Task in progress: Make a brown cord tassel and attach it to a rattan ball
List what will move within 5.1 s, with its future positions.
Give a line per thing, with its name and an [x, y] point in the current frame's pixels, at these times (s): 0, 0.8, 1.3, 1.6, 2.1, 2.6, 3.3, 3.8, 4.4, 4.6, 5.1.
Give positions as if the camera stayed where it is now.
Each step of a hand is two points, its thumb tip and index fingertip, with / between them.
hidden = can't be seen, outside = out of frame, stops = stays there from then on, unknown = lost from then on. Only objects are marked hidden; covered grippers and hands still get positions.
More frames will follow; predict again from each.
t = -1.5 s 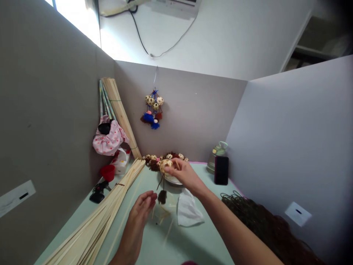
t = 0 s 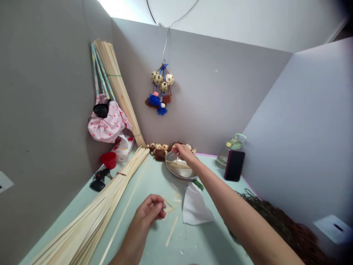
white tissue: [195, 206] [195, 206] [195, 206] [195, 206] [195, 206] [195, 209] [158, 173] [180, 207] [159, 165] [168, 181] [170, 183]
small rattan offcut: hidden hidden hidden [200, 239] [203, 237] [205, 232] [213, 215] [212, 218] [211, 218] [210, 218] [213, 209]
pile of short rattan scraps: [172, 205] [172, 205] [174, 208] [175, 210] [178, 213] [195, 228] stops
left hand: [163, 201]/[163, 203] [187, 251]/[191, 244] [188, 202]/[187, 188] [189, 205]/[188, 197] [171, 230]/[171, 213] [184, 217]/[183, 206] [155, 175]/[155, 176] [171, 211]/[173, 211] [167, 166]/[165, 161] [174, 184]/[174, 178] [171, 188]/[173, 180]
right hand: [172, 147]/[171, 149] [208, 235]/[207, 237] [207, 236]/[200, 237] [208, 242]/[199, 244] [206, 239]/[203, 244] [208, 234]/[207, 237] [217, 218]/[214, 219] [214, 219]/[211, 221] [214, 219]/[211, 222] [213, 220]/[211, 223] [217, 211]/[212, 209]

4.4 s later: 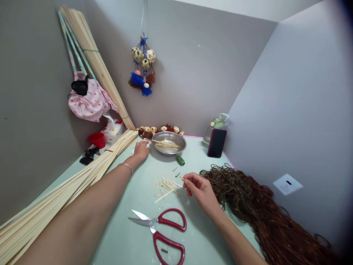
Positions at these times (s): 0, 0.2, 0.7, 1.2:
white tissue: [147, 144] [154, 156] [151, 155] [136, 158]
long single rattan strip: [115, 178] [115, 178] [115, 178] [133, 193]
left hand: [153, 144]/[152, 140] [159, 158]/[159, 154] [150, 157]/[154, 152] [139, 181]/[140, 184]
right hand: [184, 178]/[183, 182] [183, 178]/[183, 182] [190, 174]/[187, 174] [183, 175]/[181, 175]

